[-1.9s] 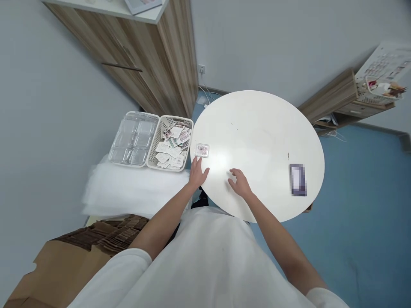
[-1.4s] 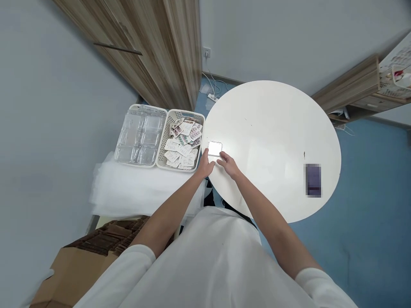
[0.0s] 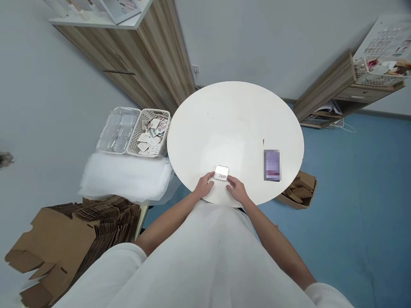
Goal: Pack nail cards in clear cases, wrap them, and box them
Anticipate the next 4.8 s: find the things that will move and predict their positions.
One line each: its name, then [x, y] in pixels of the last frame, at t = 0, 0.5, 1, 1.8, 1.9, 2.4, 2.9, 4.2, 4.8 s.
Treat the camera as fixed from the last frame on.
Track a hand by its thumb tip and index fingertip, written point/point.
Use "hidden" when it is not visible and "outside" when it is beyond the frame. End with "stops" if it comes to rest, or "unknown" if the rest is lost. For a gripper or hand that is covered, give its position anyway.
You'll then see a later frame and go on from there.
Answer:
left hand: [211, 183]/[215, 172] [212, 184]/[216, 173] [208, 195]/[211, 187] [207, 175]/[208, 176] [207, 173]/[208, 174] [207, 173]/[213, 171] [215, 183]/[217, 176] [211, 173]/[213, 169] [205, 170]/[203, 172]
right hand: [228, 186]/[226, 176] [228, 187]/[225, 177] [225, 195]/[223, 192] [234, 181]/[232, 183] [234, 179]/[233, 181] [233, 177]/[232, 175] [226, 184]/[226, 178] [227, 172]/[227, 171] [234, 172]/[233, 170]

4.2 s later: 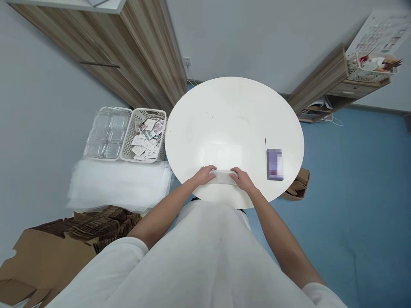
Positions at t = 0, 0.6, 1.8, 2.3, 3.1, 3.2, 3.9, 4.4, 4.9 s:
left hand: [215, 175]/[217, 171] [208, 172]/[206, 175] [219, 186]/[220, 177] [212, 170]/[208, 175] [216, 170]/[216, 161] [222, 175]/[224, 167] [223, 185]/[227, 175] [230, 191]/[235, 179] [227, 191]/[232, 183]
right hand: [232, 174]/[230, 172] [237, 173]/[236, 170] [229, 188]/[228, 178] [232, 170]/[231, 173] [239, 168]/[243, 163] [238, 170]/[243, 163] [236, 175]/[238, 176] [238, 177]/[238, 176] [236, 179]/[235, 171]

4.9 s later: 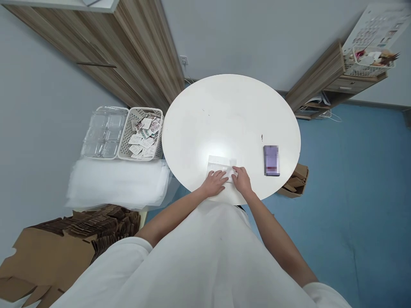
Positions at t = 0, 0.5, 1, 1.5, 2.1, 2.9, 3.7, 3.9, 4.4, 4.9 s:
left hand: [224, 188]/[229, 180] [208, 177]/[203, 169] [213, 173]/[209, 173] [221, 175]/[221, 175] [223, 180]/[226, 179] [223, 183]/[224, 172] [218, 175]/[218, 171] [216, 172]/[214, 164] [217, 169]/[217, 164] [212, 173]/[209, 169]
right hand: [233, 175]/[232, 168] [229, 177]/[228, 168] [229, 177]/[228, 168] [227, 177]/[225, 168] [226, 173]/[225, 170] [225, 183]/[222, 170] [227, 171]/[227, 171] [229, 168]/[230, 163] [227, 178]/[226, 169] [234, 178]/[234, 171]

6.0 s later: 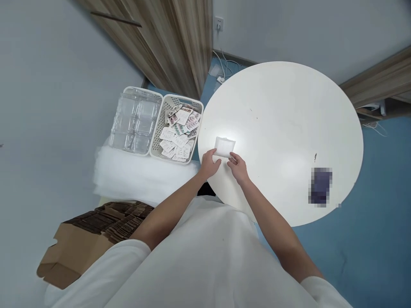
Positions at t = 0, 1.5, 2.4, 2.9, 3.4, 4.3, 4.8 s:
white foam wrapping sheet: [225, 147] [216, 132] stops
brown cardboard box blank: [77, 250] [77, 250] [77, 250] [77, 250] [77, 250] [97, 263] [90, 264]
left hand: [220, 160]/[217, 149] [217, 163]/[211, 148] [186, 236]/[184, 221] [112, 307]/[109, 285] [121, 293]/[114, 278] [105, 297]/[116, 288] outside
right hand: [228, 163]/[230, 152] [231, 174]/[234, 162] [217, 214]/[213, 205] [152, 256]/[145, 248] [132, 253]/[128, 245] [119, 294]/[127, 280] [102, 272]/[115, 244]

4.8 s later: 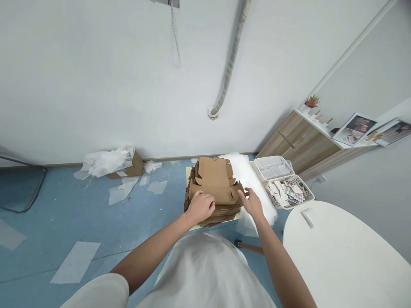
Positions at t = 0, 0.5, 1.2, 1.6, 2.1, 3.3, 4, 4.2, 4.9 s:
brown cardboard box blank: [216, 182] [217, 183] [227, 178] [267, 191] [334, 289] [346, 307] [339, 306] [344, 307] [336, 301]
left hand: [213, 203]/[213, 208] [197, 194]/[191, 186] [203, 191]/[204, 182] [236, 195]/[238, 185] [301, 253]/[300, 241] [312, 304]/[322, 296] [308, 300]/[323, 295] [313, 296]/[331, 293] [314, 291]/[339, 292]
right hand: [241, 192]/[244, 191] [245, 189]/[243, 191] [255, 196]/[253, 184] [294, 228]/[295, 218] outside outside outside outside outside

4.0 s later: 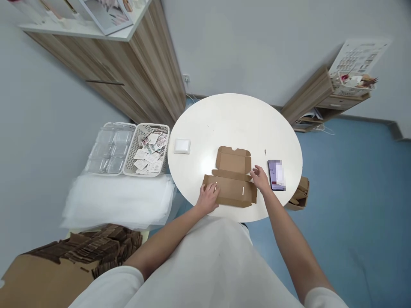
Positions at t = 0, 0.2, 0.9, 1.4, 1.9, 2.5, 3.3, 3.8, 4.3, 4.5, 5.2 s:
brown cardboard box blank: [232, 177] [234, 175] [229, 178] [226, 182] [223, 184] [224, 186] [230, 183] [233, 180] stops
left hand: [218, 206]/[222, 190] [218, 200]/[223, 183] [217, 196]/[224, 175] [214, 203]/[222, 182] [202, 200]/[194, 183] [202, 196]/[203, 192] [210, 192]/[209, 187] [221, 191]/[216, 186] [215, 188]/[215, 186] [216, 189]/[216, 187] [227, 208]/[221, 178]
right hand: [251, 173]/[255, 166] [249, 168]/[251, 163] [249, 179]/[245, 173] [232, 211]/[231, 184] [232, 208]/[231, 183] [231, 208]/[230, 185] [236, 209]/[237, 182] [236, 207]/[237, 180] [239, 209]/[236, 181] [241, 209]/[236, 181] [243, 205]/[236, 180]

